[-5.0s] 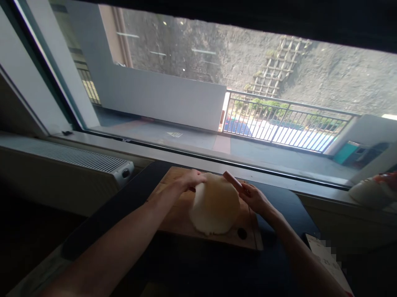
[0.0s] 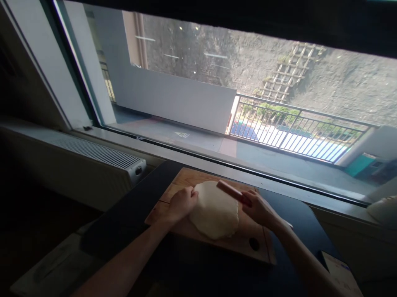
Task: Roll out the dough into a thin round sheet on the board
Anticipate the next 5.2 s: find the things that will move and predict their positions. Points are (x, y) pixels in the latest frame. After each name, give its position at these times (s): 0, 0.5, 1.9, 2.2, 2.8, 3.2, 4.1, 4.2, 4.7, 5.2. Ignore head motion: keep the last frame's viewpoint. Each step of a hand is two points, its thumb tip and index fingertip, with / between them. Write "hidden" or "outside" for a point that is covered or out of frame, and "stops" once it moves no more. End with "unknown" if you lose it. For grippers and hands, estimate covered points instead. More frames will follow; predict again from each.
pale round dough sheet: (215, 210) (212, 211) (211, 212) (211, 212) (211, 212) (211, 212) (222, 211) (240, 196) (219, 209) (217, 212)
wooden rolling pin with red label: (251, 203) (239, 203) (239, 197) (236, 202) (239, 196) (239, 197) (255, 195) (268, 188) (245, 204) (239, 204)
left hand: (197, 193)/(195, 199) (191, 195)/(191, 187) (189, 195)/(190, 190) (189, 195)/(190, 189) (189, 195)/(190, 190) (189, 195)/(190, 189) (233, 182)/(228, 184) (250, 176)/(246, 181) (196, 198)/(195, 193) (198, 202)/(197, 192)
right hand: (244, 204)/(240, 197) (216, 181)/(218, 178) (210, 176)/(218, 175) (208, 179)/(211, 176) (215, 173)/(220, 172) (215, 173)/(220, 174) (257, 200)/(253, 196) (269, 195)/(266, 192) (238, 205)/(232, 200) (213, 190)/(214, 184)

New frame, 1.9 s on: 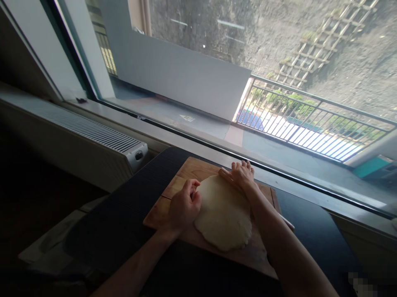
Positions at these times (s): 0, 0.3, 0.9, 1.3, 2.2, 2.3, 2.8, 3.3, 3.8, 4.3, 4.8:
pale round dough sheet: (223, 213) (223, 214) (223, 212) (223, 212) (242, 219) (273, 208) (234, 212) stops
wooden rolling pin with red label: (256, 198) (254, 204) (256, 196) (255, 197) (278, 199) (296, 193) (266, 210) (258, 208) (258, 204) (256, 198) (254, 191)
left hand: (199, 193)/(201, 186) (199, 192)/(201, 185) (200, 192)/(200, 186) (200, 192)/(200, 185) (258, 184)/(250, 186) (290, 182)/(279, 186) (207, 197)/(206, 190) (209, 201)/(209, 189) (208, 201)/(207, 192) stops
right hand: (223, 169)/(230, 168) (221, 173)/(223, 169) (229, 166)/(234, 166) (228, 166)/(232, 167) (280, 206)/(275, 199) (298, 202)/(292, 197) (257, 209)/(250, 201) (227, 188)/(228, 180) (227, 182)/(228, 174) (228, 174)/(230, 168) (228, 166)/(231, 162)

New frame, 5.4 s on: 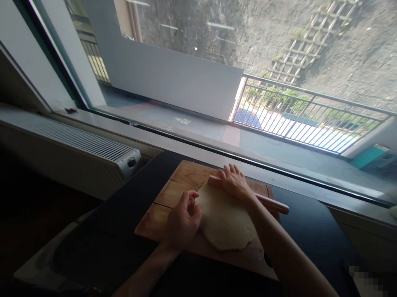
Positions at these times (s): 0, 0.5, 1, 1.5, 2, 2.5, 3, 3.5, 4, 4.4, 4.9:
pale round dough sheet: (226, 215) (228, 215) (248, 224) (229, 218) (221, 218) (220, 217) (220, 218) (220, 218) (220, 219) (223, 218) hidden
wooden rolling pin with red label: (247, 195) (250, 188) (282, 193) (271, 191) (250, 200) (249, 195) (249, 196) (248, 197) (247, 199) (251, 197) (277, 197)
left hand: (199, 206)/(198, 196) (202, 194)/(200, 183) (261, 182)/(253, 182) (206, 198)/(204, 202) (195, 200)/(195, 188) (195, 201)/(194, 190) (195, 201)/(194, 190) (194, 200)/(193, 190) (194, 200)/(193, 190) (198, 194)/(196, 183) unknown
right hand: (221, 172)/(225, 167) (230, 160)/(230, 160) (283, 197)/(276, 190) (276, 198)/(265, 188) (221, 168)/(222, 169) (217, 166)/(219, 168) (216, 166)/(220, 161) (215, 167)/(219, 166) (214, 168)/(217, 166) (225, 164)/(227, 164) (276, 202)/(273, 197)

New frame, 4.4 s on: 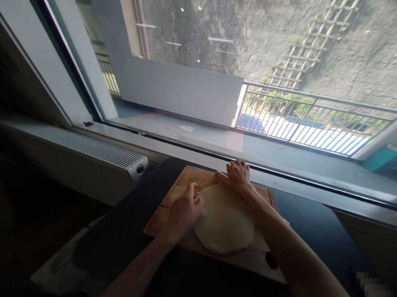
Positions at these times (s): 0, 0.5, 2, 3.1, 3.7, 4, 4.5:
pale round dough sheet: (224, 219) hidden (218, 218) (216, 219) (213, 222) (215, 219) (243, 223)
wooden rolling pin with red label: (251, 199) (276, 197) (247, 197) (244, 196) (241, 205) (247, 193) (281, 197)
right hand: (226, 167)/(227, 167) (275, 203)/(272, 198) (216, 177)/(218, 175) (207, 177)/(212, 173) (206, 183)/(209, 177) (221, 165)/(223, 168) (280, 200)/(275, 192)

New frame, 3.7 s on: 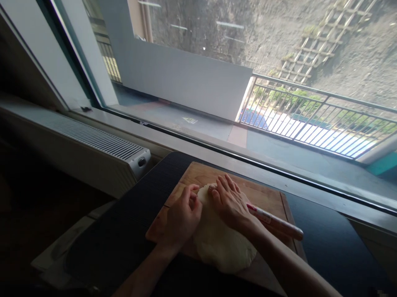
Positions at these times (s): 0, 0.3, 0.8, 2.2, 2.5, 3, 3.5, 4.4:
pale round dough sheet: (223, 230) (226, 227) (266, 241) (240, 222) (238, 223) (237, 222) (237, 222) (238, 218)
wooden rolling pin with red label: (254, 212) (259, 198) (300, 207) (264, 209) (264, 212) (260, 211) (258, 206) (286, 205)
left hand: (199, 199)/(199, 188) (200, 195)/(199, 183) (281, 194)/(272, 191) (213, 201)/(211, 190) (212, 201)/(210, 190) (211, 200)/(210, 191) (210, 200)/(209, 191) (227, 197)/(222, 198)
right hand: (216, 185)/(218, 177) (232, 166)/(233, 169) (299, 211)/(293, 201) (235, 181)/(235, 179) (231, 184)/(231, 176) (224, 181)/(224, 178) (223, 181)/(222, 179) (291, 215)/(284, 206)

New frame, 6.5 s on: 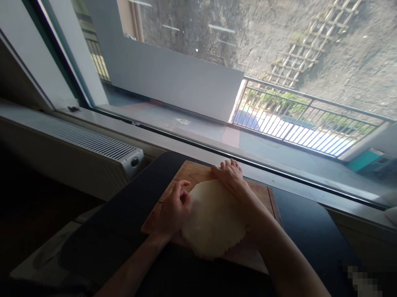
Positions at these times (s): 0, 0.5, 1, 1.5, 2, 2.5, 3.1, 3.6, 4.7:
pale round dough sheet: (213, 219) (214, 219) (215, 219) (245, 212) (229, 211) (223, 214) (222, 213) (222, 213) (226, 212)
wooden rolling pin with red label: (244, 192) (242, 193) (243, 196) (276, 196) (271, 197) (250, 203) (247, 195) (246, 194) (253, 215)
left hand: (190, 195)/(190, 184) (190, 194)/(190, 183) (203, 185)/(197, 175) (266, 182)/(255, 184) (209, 200)/(206, 202) (199, 192)/(199, 182) (199, 195)/(199, 185) (196, 196)/(197, 188) (239, 198)/(237, 184)
right hand: (216, 167)/(219, 167) (216, 169)/(217, 171) (241, 176)/(240, 173) (281, 210)/(278, 208) (284, 215)/(277, 205) (224, 179)/(225, 179) (221, 173)/(224, 169) (221, 175)/(223, 172) (276, 222)/(273, 208)

